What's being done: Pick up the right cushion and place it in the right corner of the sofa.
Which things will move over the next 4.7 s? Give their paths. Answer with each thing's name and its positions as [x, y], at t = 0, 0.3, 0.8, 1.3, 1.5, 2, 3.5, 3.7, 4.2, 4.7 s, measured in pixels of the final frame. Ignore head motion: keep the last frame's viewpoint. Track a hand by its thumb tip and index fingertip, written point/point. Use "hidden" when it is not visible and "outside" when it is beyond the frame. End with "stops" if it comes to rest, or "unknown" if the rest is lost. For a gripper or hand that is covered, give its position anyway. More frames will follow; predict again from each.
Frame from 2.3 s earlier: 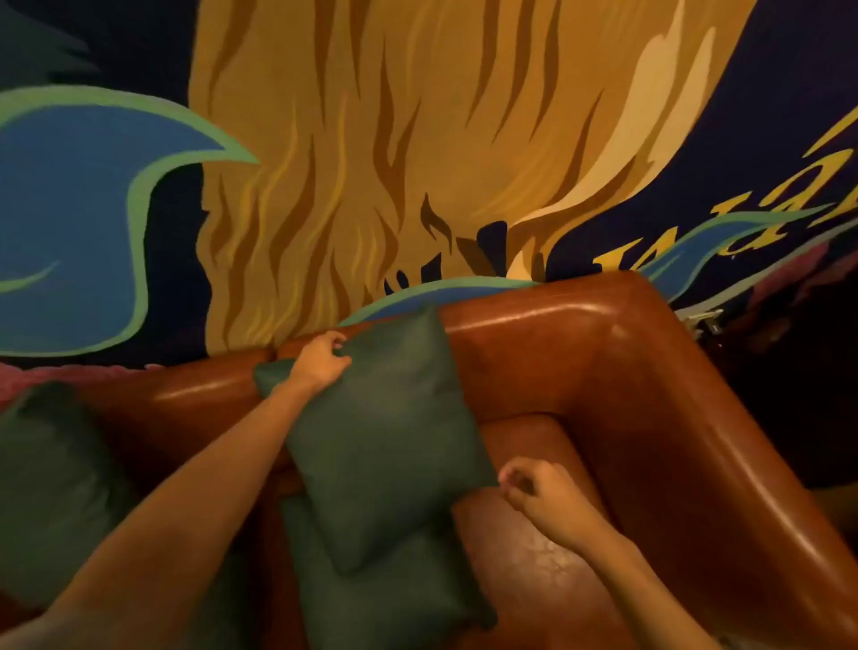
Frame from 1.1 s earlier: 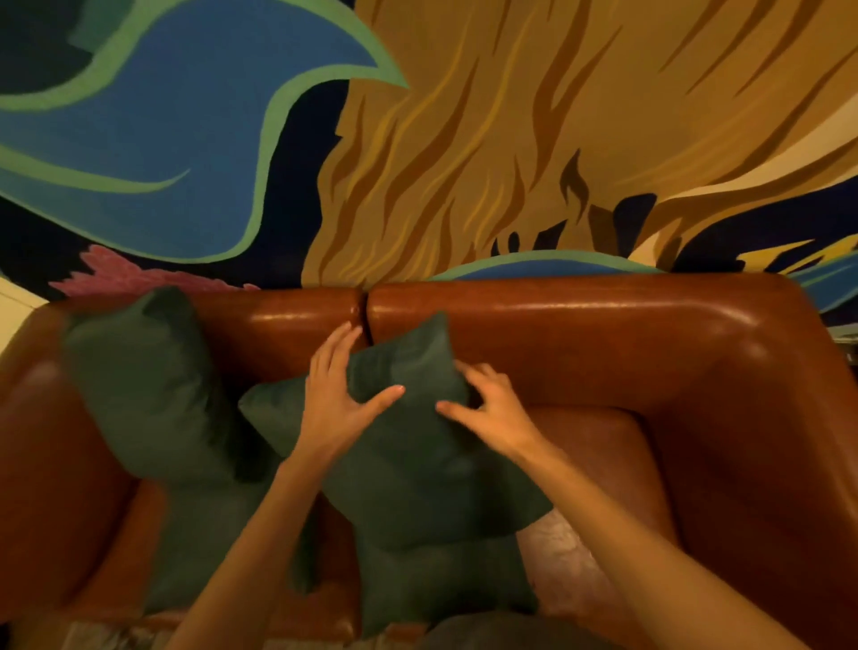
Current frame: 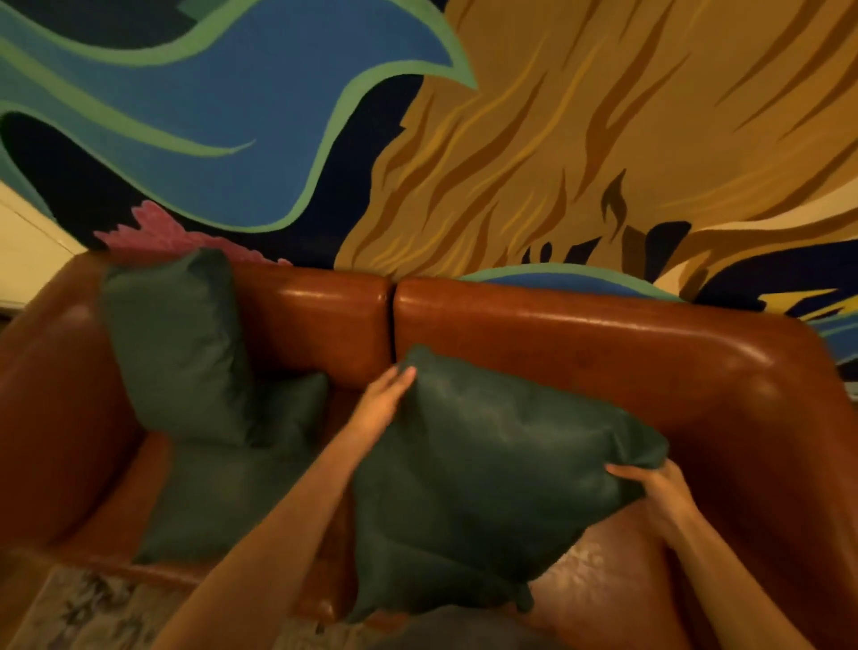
dark green square cushion: [496, 462] [576, 491] [533, 482] [422, 455] [402, 452] [556, 441] [678, 561] [673, 556] [681, 548] [682, 544]
left hand: [416, 378]/[413, 365] [539, 423]/[524, 410] [518, 416]/[493, 360] [316, 406]/[318, 368] [431, 437]/[423, 358] [563, 383]/[560, 348] [746, 462]/[698, 437] [788, 547]/[719, 513] [769, 521]/[697, 491] [784, 485]/[707, 427]
right hand: [599, 469]/[614, 447] [679, 517]/[733, 472] [579, 490]/[597, 434] [498, 419]/[512, 398] [450, 412]/[474, 393] [652, 536]/[691, 461] [764, 604]/[815, 566] [755, 637]/[806, 576] [782, 629]/[825, 574] [764, 611]/[835, 573]

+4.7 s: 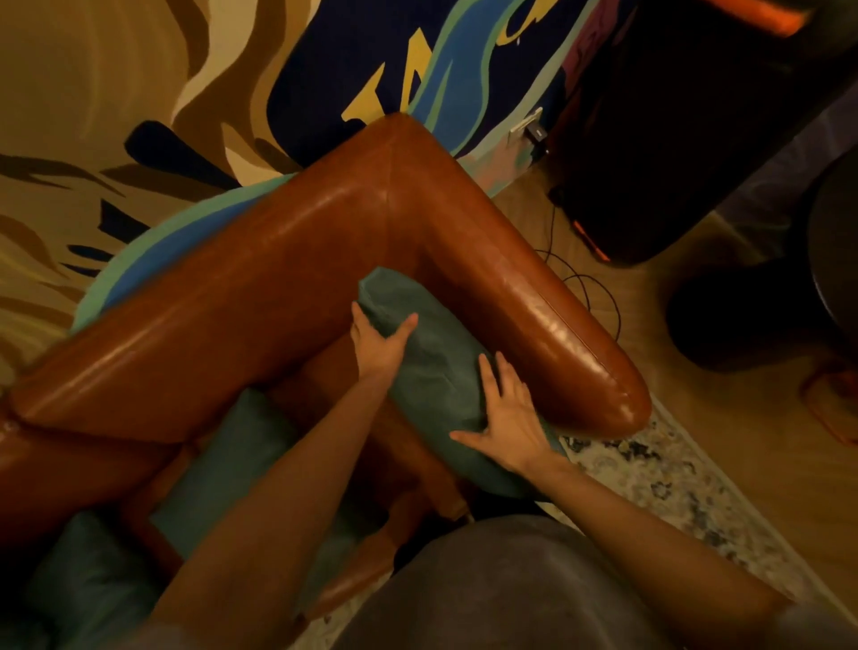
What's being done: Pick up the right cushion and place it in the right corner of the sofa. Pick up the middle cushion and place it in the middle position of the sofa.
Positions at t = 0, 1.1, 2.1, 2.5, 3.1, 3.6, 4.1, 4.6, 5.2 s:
dark green square cushion: [442, 382] [450, 389] [461, 385] [481, 373] stops
dark green square cushion: [241, 489] [241, 489] [241, 489] [241, 489] [212, 538] [203, 538] [114, 567] [134, 606] [242, 569]
left hand: [419, 316]/[357, 304] [422, 361]/[463, 319] [377, 369]/[385, 316] [302, 543]/[299, 528] [199, 608]/[195, 602] [201, 578]/[202, 579] [188, 573]/[176, 576] [172, 648]/[147, 567] [205, 540]/[204, 511]
right hand: [450, 437]/[487, 355] [466, 440]/[514, 368] [476, 392]/[496, 347] [374, 444]/[359, 440] [337, 530]/[344, 502] [335, 534]/[344, 513] [218, 514]/[218, 513] [241, 569]/[191, 524] [280, 475]/[279, 444]

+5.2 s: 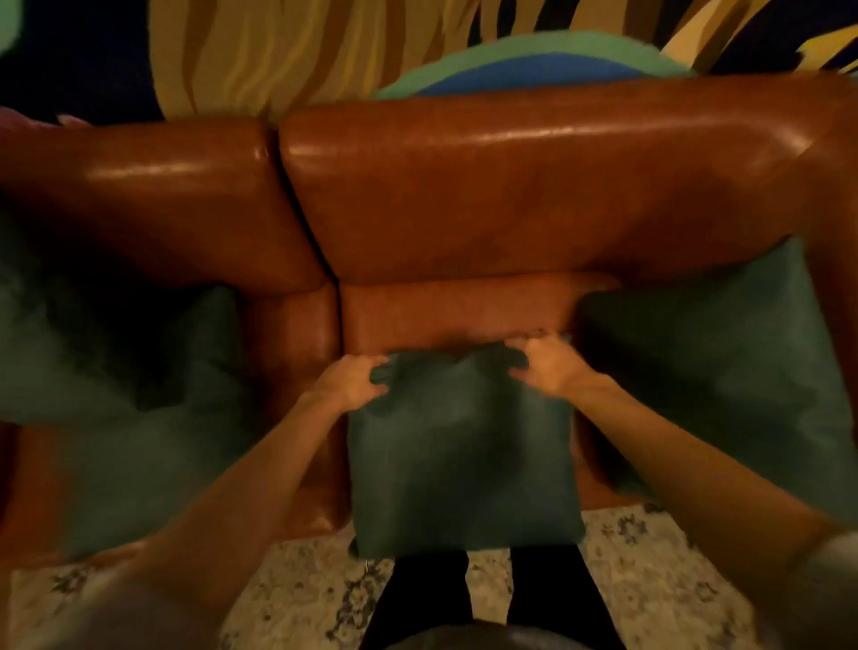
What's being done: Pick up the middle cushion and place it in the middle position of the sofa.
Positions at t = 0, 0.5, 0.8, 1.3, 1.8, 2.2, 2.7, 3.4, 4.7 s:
dark green square cushion: [463, 449] [456, 438] [456, 436] [454, 440] [455, 439] [459, 441] [470, 360] [470, 298] [488, 285]
left hand: [389, 393]/[386, 362] [430, 406]/[413, 374] [431, 405]/[414, 371] [446, 425]/[444, 393] [447, 422]/[443, 391] [394, 410]/[355, 409] [384, 356]/[356, 344] [350, 248]/[349, 265] [344, 269]/[333, 247]
right hand: [508, 375]/[507, 342] [469, 401]/[480, 366] [469, 401]/[478, 367] [462, 407]/[462, 375] [460, 407]/[460, 375] [526, 404]/[553, 391] [561, 338]/[568, 332] [588, 231]/[597, 239] [615, 261]/[606, 280]

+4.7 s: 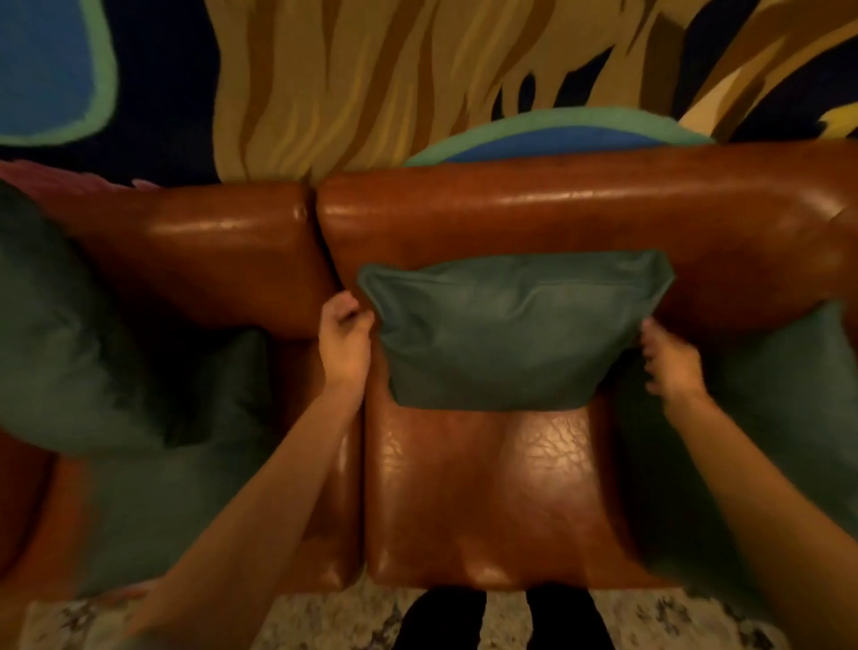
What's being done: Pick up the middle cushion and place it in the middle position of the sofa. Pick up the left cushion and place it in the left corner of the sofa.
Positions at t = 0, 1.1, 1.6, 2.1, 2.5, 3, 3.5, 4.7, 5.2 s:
dark green square cushion: [67, 342] [67, 342] [67, 342] [52, 347] outside [60, 379] [33, 417] [76, 396] [215, 414]
left hand: [367, 321]/[357, 299] outside outside outside outside outside outside outside unknown
right hand: [634, 321]/[626, 340] [332, 612]/[325, 644] [147, 492]/[123, 503] [76, 459]/[42, 469] outside [80, 426]/[100, 389] outside/[57, 312] [68, 377]/[113, 345] [168, 398]/[224, 380]

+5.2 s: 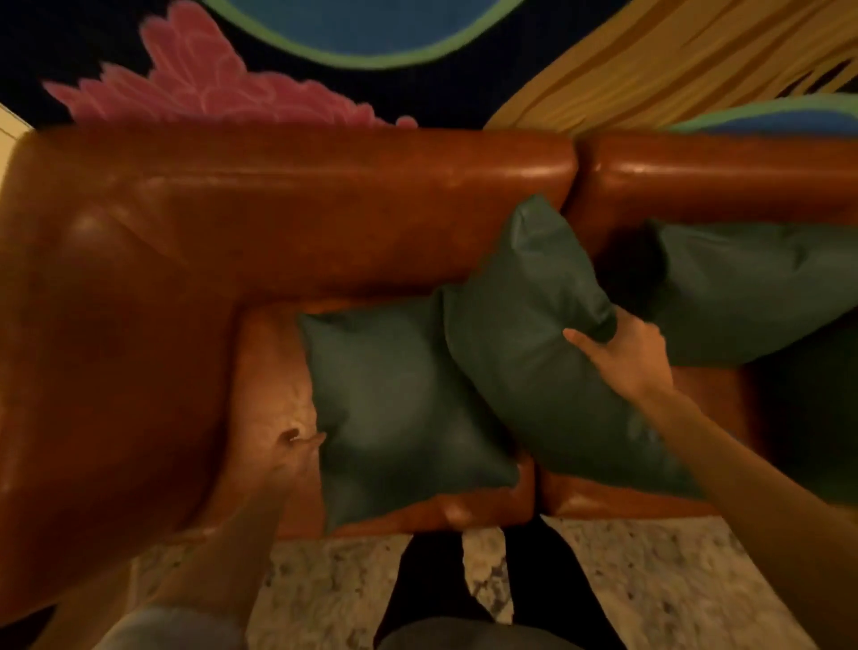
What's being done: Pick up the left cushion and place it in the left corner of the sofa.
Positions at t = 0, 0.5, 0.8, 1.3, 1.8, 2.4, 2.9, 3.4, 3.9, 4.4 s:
dark green square cushion: [556, 355] [594, 385] [572, 396] [504, 417] [503, 388] [524, 302] [552, 307] stops
dark green square cushion: [402, 409] [430, 408] [407, 408] [334, 432] [332, 429] [344, 424] [335, 437] [296, 422] [350, 474] [330, 505]
right hand: [565, 335]/[590, 322] [618, 375]/[642, 376] [583, 371]/[612, 362] [498, 404]/[535, 380] [535, 419]/[564, 369] [539, 292]/[539, 239] [366, 469]/[366, 392] [339, 381]/[333, 332] [382, 328]/[399, 285] [447, 413]/[439, 376]

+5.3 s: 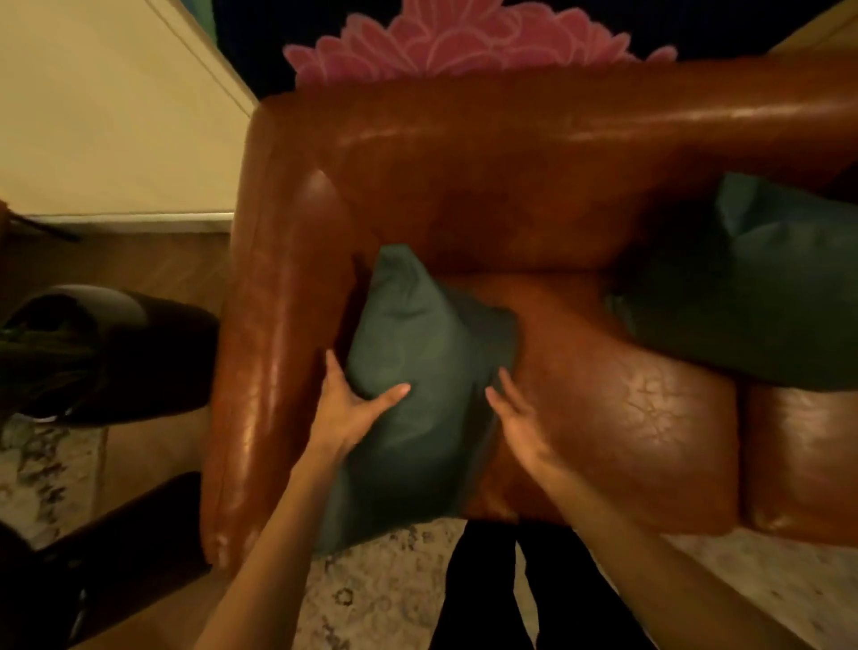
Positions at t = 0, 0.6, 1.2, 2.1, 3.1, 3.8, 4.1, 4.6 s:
dark green square cushion: [416, 402] [392, 389] [377, 378] [399, 397] [391, 399] [381, 434] [374, 431] [380, 427]
left hand: [413, 389]/[332, 352] [422, 324]/[347, 274] [398, 338]/[338, 286] [409, 438]/[351, 361] [387, 384]/[341, 340] [374, 288]/[366, 295] [355, 287]/[335, 259] [370, 329]/[310, 276]
right hand: [483, 391]/[498, 369] [429, 367]/[446, 337] [409, 373]/[430, 341] [464, 433]/[469, 429] [457, 397]/[472, 378] [421, 392]/[445, 363] [399, 386]/[424, 357] [388, 383]/[415, 355]

